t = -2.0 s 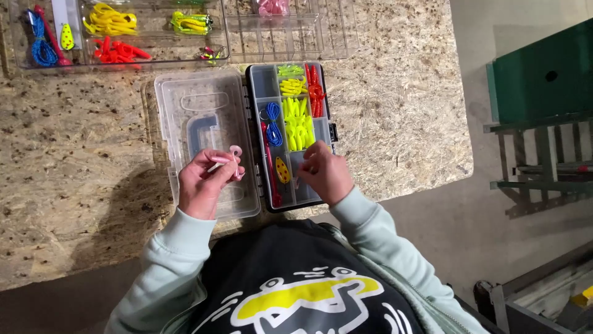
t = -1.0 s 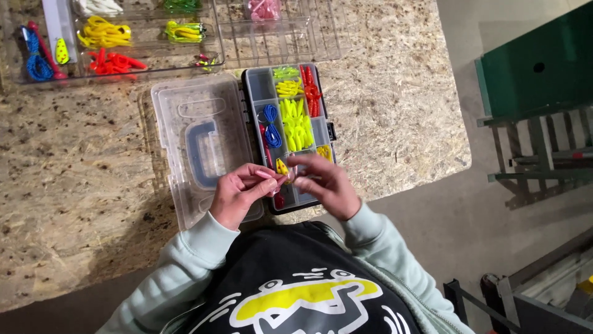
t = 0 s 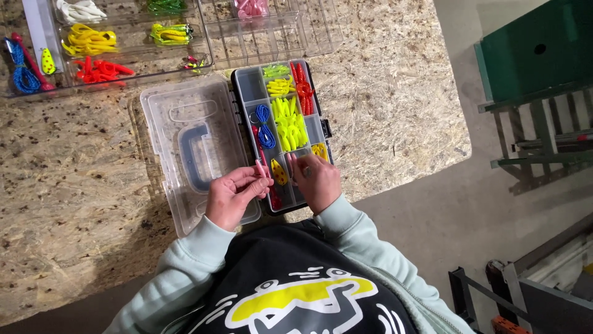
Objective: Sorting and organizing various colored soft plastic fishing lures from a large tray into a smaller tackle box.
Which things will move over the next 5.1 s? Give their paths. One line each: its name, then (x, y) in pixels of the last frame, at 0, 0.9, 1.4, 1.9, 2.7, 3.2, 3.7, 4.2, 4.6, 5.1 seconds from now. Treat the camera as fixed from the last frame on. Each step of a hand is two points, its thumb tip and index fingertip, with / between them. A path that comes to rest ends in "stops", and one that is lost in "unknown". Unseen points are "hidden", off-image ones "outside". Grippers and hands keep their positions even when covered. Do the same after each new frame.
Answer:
few pink soft plastic lures: (261, 173) (270, 171) (283, 174) (298, 165) stops
bunch of pink soft plastic lures: hidden hidden hidden hidden hidden (256, 8) (254, 4) outside outside outside
left hand: (269, 178)/(267, 170) (271, 178)/(273, 174) (285, 184)/(287, 179) (279, 187)/(282, 179) (235, 127)/(239, 122) outside (250, 12)/(249, 6) outside outside outside
right hand: (292, 162)/(297, 166) (291, 166)/(291, 165) (279, 175)/(282, 171) (295, 166)/(303, 162) (299, 167)/(297, 161) (326, 155)/(326, 149) (330, 149)/(329, 142) (326, 150)/(325, 141) (327, 150)/(325, 142) (328, 117)/(322, 113)

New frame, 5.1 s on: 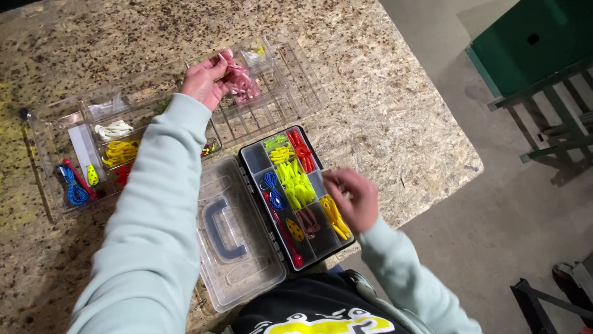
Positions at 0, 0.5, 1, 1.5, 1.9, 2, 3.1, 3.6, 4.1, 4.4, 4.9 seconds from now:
bunch of pink soft plastic lures: (234, 74) (278, 131) (286, 194) (296, 219) (286, 223) (281, 221) (276, 222) (273, 215) (230, 205) (225, 218) (259, 238)
pink curly-tail lure: hidden hidden hidden hidden hidden hidden hidden hidden (323, 190) (324, 236) (312, 223)
left hand: (227, 63)/(229, 54) (269, 114)/(275, 110) (271, 185)/(280, 180) (288, 225)/(295, 214) (279, 218)/(294, 220) (279, 218)/(295, 216) (282, 219)/(288, 220) (280, 216)/(288, 220) (229, 202)/(239, 205) (220, 212)/(232, 222) (256, 234)/(265, 247)
right hand: (327, 181)/(322, 177) (273, 156)/(276, 118) (302, 196)/(296, 186) (304, 218)/(298, 205) (305, 221)/(298, 210) (313, 217)/(305, 206) (290, 231)/(287, 219) (291, 226)/(288, 223) (339, 189)/(333, 183) (332, 229)/(332, 228) (309, 218)/(308, 219)

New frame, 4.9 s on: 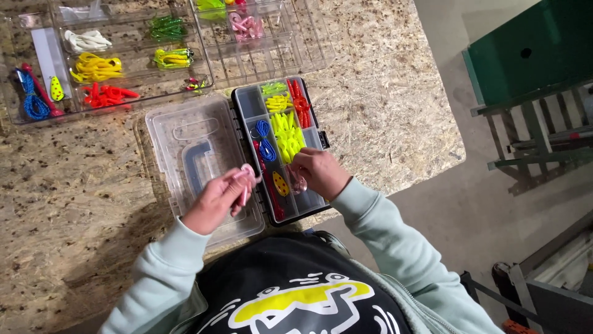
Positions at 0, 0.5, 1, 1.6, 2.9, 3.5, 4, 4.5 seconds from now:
bunch of pink soft plastic lures: (246, 181) (245, 189) (263, 206) (259, 197) (268, 205) (271, 199) (273, 201) (261, 192)
left hand: (243, 176)/(250, 192) (243, 182)/(249, 198) (269, 196)/(267, 215) (261, 184)/(265, 199) (270, 190)/(277, 200) (277, 203)/(278, 210) (281, 207)/(278, 209) (263, 181)/(271, 188)
right hand: (296, 174)/(296, 175) (303, 167)/(299, 171) (269, 195)/(265, 189) (309, 182)/(318, 170) (294, 179)/(284, 164) (278, 196)/(277, 193) (276, 203)/(278, 200) (314, 173)/(317, 169)

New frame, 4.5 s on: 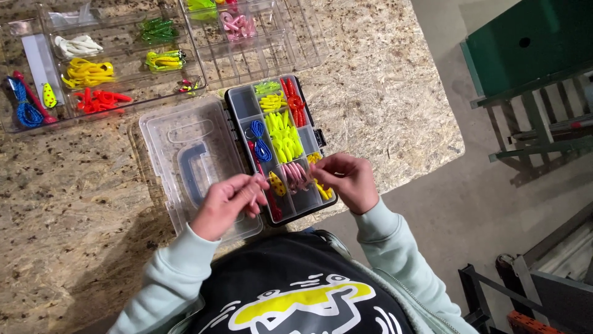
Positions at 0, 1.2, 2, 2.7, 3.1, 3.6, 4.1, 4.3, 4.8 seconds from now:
bunch of pink soft plastic lures: (256, 193) (261, 183) (261, 179) (282, 189) (298, 175) (295, 179) stops
left hand: (257, 182)/(265, 189) (274, 192)/(267, 182) (263, 190)/(260, 180) (283, 200)/(283, 184) (303, 165)/(308, 154) (308, 161)/(312, 156) (302, 160)/(301, 160) (299, 150)/(296, 150) (231, 32)/(230, 22)
right hand: (309, 172)/(311, 167) (282, 190)/(269, 180) (294, 178)/(298, 174) (285, 206)/(286, 188) (306, 182)/(308, 182) (303, 178)/(308, 178) (305, 176)/(306, 173) (307, 175)/(308, 173) (328, 171)/(328, 164)

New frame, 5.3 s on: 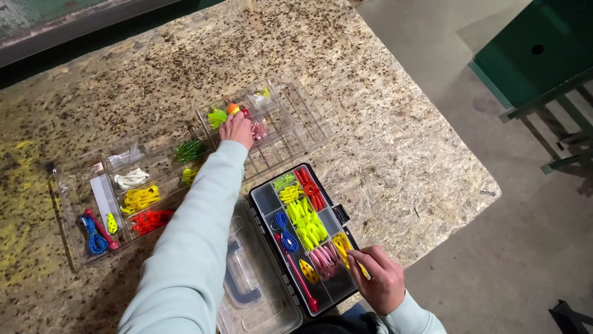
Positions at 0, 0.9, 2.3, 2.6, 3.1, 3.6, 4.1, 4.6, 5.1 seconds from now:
bunch of pink soft plastic lures: (256, 129) (248, 130) (257, 242) (237, 264) (246, 275) (282, 285) (310, 306) (288, 291) (302, 293)
pink curly-tail lure: hidden hidden (314, 260) (337, 288) (329, 278) stops
left hand: (243, 129)/(245, 131) (245, 128)/(238, 123) (259, 241)/(255, 240) (240, 264)/(234, 263) (248, 274)/(243, 272) (284, 284)/(277, 281) (321, 308)/(313, 292) (297, 292)/(285, 275) (299, 290)/(288, 274)
right hand: (348, 259)/(348, 253) (343, 258)/(342, 252) (311, 265)/(316, 252) (344, 283)/(341, 273) (328, 285)/(335, 289) (342, 287)/(345, 292) (314, 310)/(314, 307) (339, 282)/(345, 283) (333, 291)/(340, 294)

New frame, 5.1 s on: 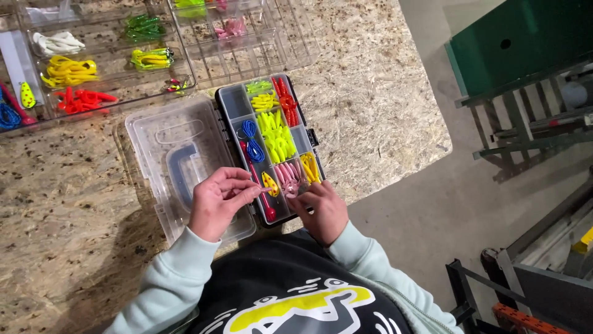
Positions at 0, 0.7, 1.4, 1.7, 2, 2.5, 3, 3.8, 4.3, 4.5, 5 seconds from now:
bunch of pink soft plastic lures: (264, 190) (294, 190) (297, 187) (289, 186) stops
bunch of pink soft plastic lures: (230, 29) (230, 29) (230, 29) (230, 29) (230, 29) (230, 29) (228, 27) (221, 13) outside (249, 3) (289, 140)
left hand: (260, 190)/(250, 175) (300, 185)/(302, 175) (293, 191)/(293, 187) (293, 175)/(292, 172) (217, 32)/(218, 32) (215, 18)/(213, 17) (220, 37)/(204, 15) (221, 13)/(212, 10) outside (239, 8)/(244, 4) (294, 137)/(282, 136)
right hand: (292, 201)/(299, 205) (300, 199)/(304, 200) (294, 198)/(301, 203) (297, 199)/(303, 205) (320, 193)/(321, 195) (360, 199)/(358, 196) (359, 196)/(357, 192) (342, 193)/(340, 191) (340, 194)/(338, 191) (342, 183)/(337, 178) (288, 155)/(293, 138)

